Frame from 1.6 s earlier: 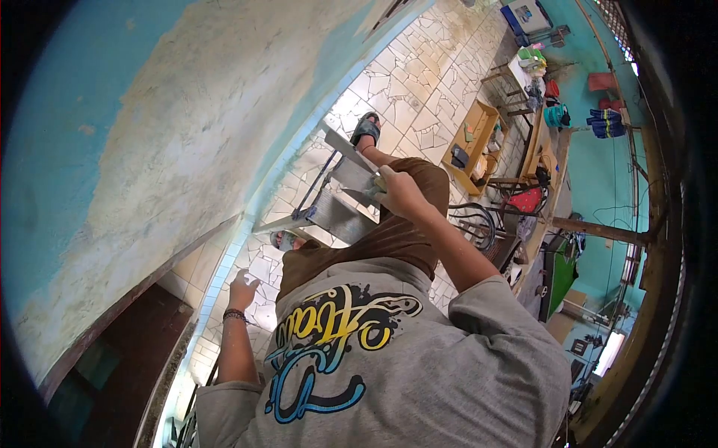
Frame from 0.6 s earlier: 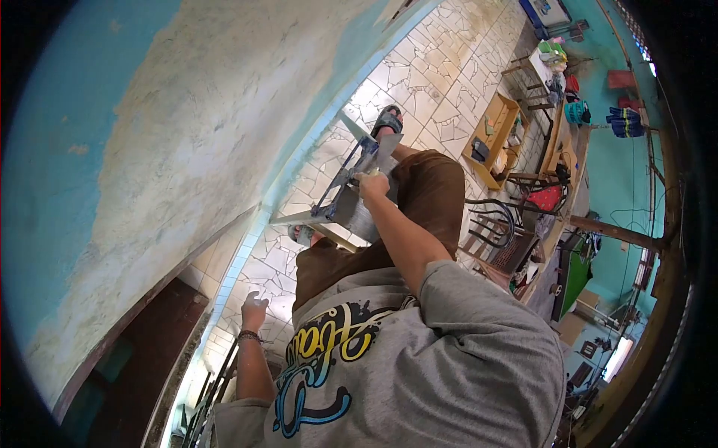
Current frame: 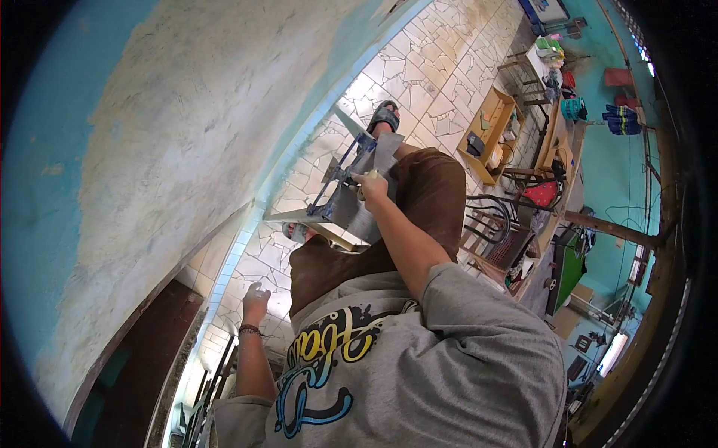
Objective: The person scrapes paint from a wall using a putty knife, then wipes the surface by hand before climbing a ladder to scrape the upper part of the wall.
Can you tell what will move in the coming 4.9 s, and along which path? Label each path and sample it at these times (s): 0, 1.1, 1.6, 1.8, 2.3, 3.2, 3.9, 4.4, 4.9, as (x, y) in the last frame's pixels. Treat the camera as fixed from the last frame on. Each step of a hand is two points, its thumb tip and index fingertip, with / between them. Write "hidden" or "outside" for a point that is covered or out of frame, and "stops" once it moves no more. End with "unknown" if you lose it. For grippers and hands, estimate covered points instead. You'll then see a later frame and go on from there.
metal putty knife with wooden handle: (378, 165) (378, 167) (378, 167) (376, 167) (433, 138) (420, 105) (403, 97) (373, 102) (141, 247)
left hand: (268, 292)/(259, 284) (273, 291)/(264, 282) (270, 296)/(261, 288) (272, 295)/(264, 286) (265, 278)/(258, 273) unknown
right hand: (352, 175)/(361, 175) (352, 172)/(357, 179) (353, 173)/(357, 176) (351, 175)/(354, 176) (399, 151)/(411, 159) (348, 161)/(378, 164) (318, 176)/(354, 167) (301, 200)/(336, 189) (217, 317)/(172, 288)

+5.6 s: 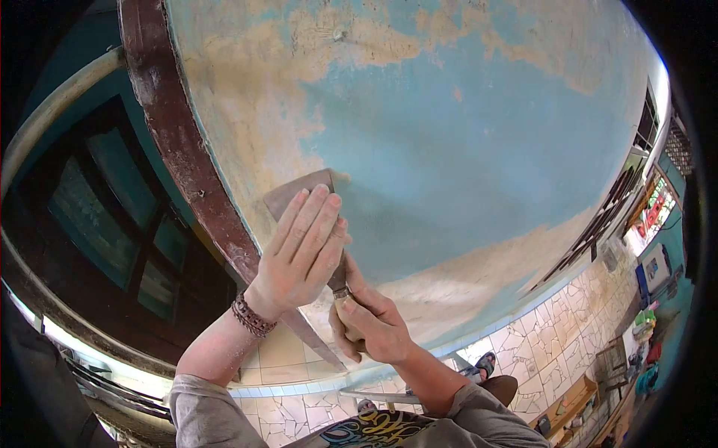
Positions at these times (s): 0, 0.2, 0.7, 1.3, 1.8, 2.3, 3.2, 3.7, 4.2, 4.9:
metal putty knife with wooden handle: (332, 263) (325, 255) (317, 239) (320, 245) (321, 235) (322, 231) (324, 221) (322, 207) (314, 205) (306, 224)
left hand: (335, 239)/(337, 219) (329, 228)/(328, 214) (323, 205)/(323, 194) (327, 212)/(329, 200) (328, 199)/(328, 188) (328, 199)/(330, 183) (331, 188)/(331, 170) (331, 169)/(332, 154) (321, 165)/(323, 144) (313, 187)/(312, 178)
right hand: (344, 300)/(336, 256) (338, 296)/(329, 254) (328, 285)/(313, 247) (333, 286)/(314, 255) (336, 272)/(311, 274) (336, 270)/(309, 247) (342, 259)/(318, 243) (343, 249)/(314, 249) (331, 245)/(301, 238) (319, 269)/(302, 231)

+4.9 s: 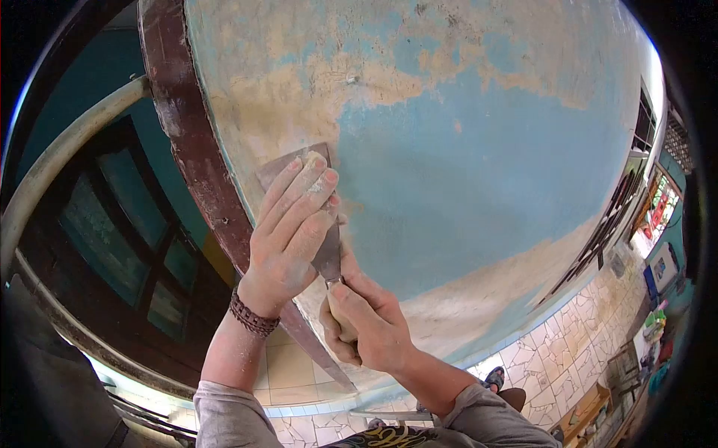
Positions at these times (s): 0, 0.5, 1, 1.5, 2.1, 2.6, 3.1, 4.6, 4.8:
metal putty knife with wooden handle: (325, 249) (329, 253) (355, 279) (360, 298) (360, 293) (362, 287) (360, 278) (359, 264) (361, 268)
left hand: (331, 216)/(331, 208) (327, 216)/(331, 204) (363, 251)/(367, 247) (364, 271)/(364, 267) (363, 266)/(365, 261) (366, 263)/(369, 255) (365, 251)/(369, 245) (363, 235)/(370, 227) (364, 238)/(370, 233)
right hand: (338, 289)/(320, 255) (338, 288)/(322, 253) (364, 307)/(350, 277) (371, 319)/(353, 294) (370, 316)/(354, 288) (373, 319)/(357, 289) (370, 307)/(353, 279) (370, 295)/(348, 299) (371, 294)/(347, 288)

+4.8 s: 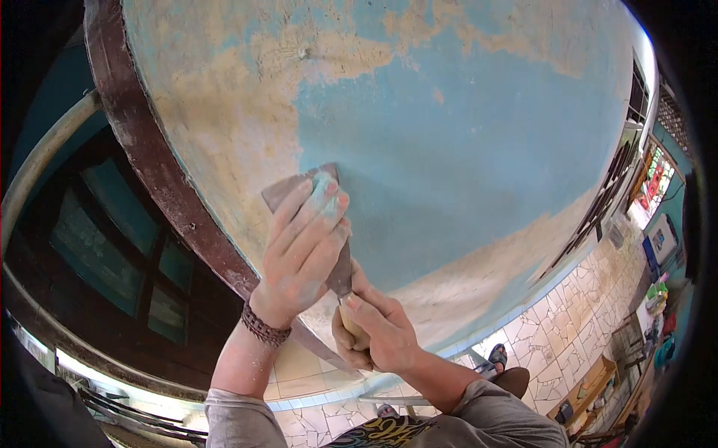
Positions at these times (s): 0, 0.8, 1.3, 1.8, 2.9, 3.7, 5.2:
metal putty knife with wooden handle: (337, 265) (353, 258) (369, 252) (371, 249) (366, 244) (370, 197) (360, 273)
left hand: (337, 231)/(342, 226) (361, 224)/(361, 220) (376, 223)/(378, 215) (376, 221)/(379, 214) (374, 211)/(376, 203) (375, 159)/(379, 154) (364, 253)/(370, 239)
right hand: (350, 294)/(325, 288) (368, 290)/(345, 260) (381, 280)/(364, 248) (380, 283)/(367, 246) (378, 272)/(362, 234) (382, 232)/(367, 189) (370, 300)/(362, 264)

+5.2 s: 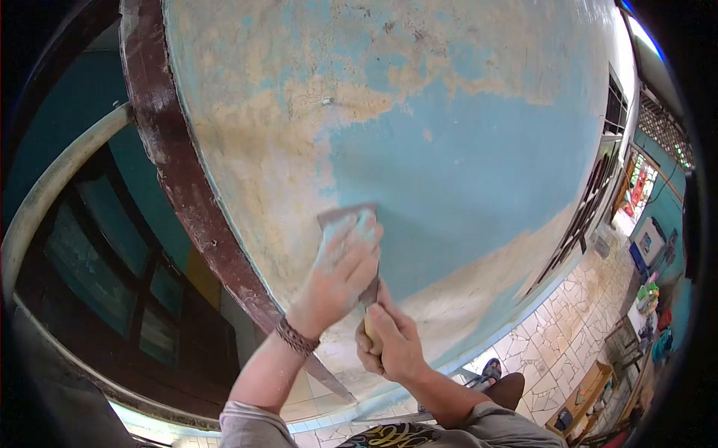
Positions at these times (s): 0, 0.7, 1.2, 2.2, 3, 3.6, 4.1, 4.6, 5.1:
metal putty knife with wooden handle: (365, 283) (369, 272) (376, 260) (365, 264) (368, 228) (370, 228) (374, 287) (403, 357) (434, 356)
left hand: (368, 266)/(374, 254) (371, 250)/(372, 242) (383, 242)/(382, 233) (369, 245)/(371, 232) (370, 202)/(378, 191) (369, 200)/(381, 187) (375, 268)/(383, 255) (387, 360)/(382, 334) (380, 398)/(381, 390)
right hand: (375, 306)/(365, 277) (379, 292)/(366, 263) (389, 287)/(379, 257) (375, 289)/(364, 259) (384, 252)/(365, 226) (384, 256)/(370, 221) (385, 307)/(370, 282) (408, 374)/(403, 364) (440, 377)/(441, 358)

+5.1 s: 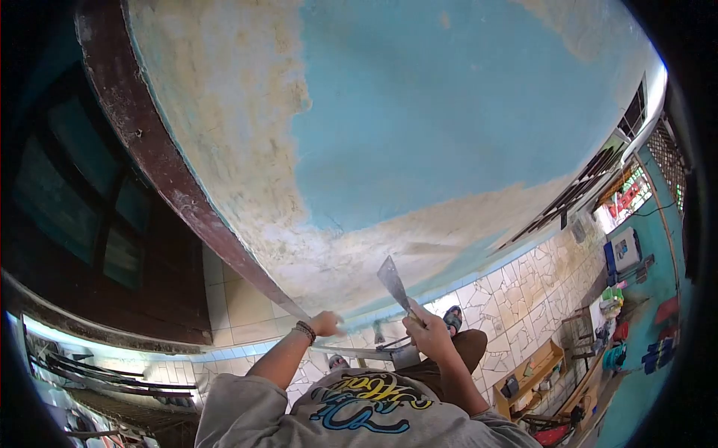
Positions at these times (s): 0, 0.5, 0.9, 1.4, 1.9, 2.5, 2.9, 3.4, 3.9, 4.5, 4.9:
metal putty knife with wooden handle: (402, 297) (386, 247) (353, 205) (357, 206) (362, 193) (359, 199) (352, 204) (351, 207) (346, 223) (342, 221) (336, 209)
left hand: (337, 331)/(340, 321) (355, 260)/(373, 238) (357, 187)/(387, 149) (364, 191)/(379, 152) (374, 171)/(388, 139) (373, 177)/(387, 143) (364, 185)/(377, 153) (364, 188)/(374, 156) (359, 202)/(371, 174) (354, 201)/(367, 175) (353, 189)/(367, 162)
right hand: (404, 322)/(408, 300) (400, 275)/(381, 243) (367, 235)/(347, 199) (370, 239)/(362, 195) (372, 229)/(366, 186) (369, 234)/(360, 191) (361, 239)/(352, 201) (359, 241)/(353, 201) (355, 252)/(350, 214) (350, 252)/(341, 216) (344, 242)/(335, 205)

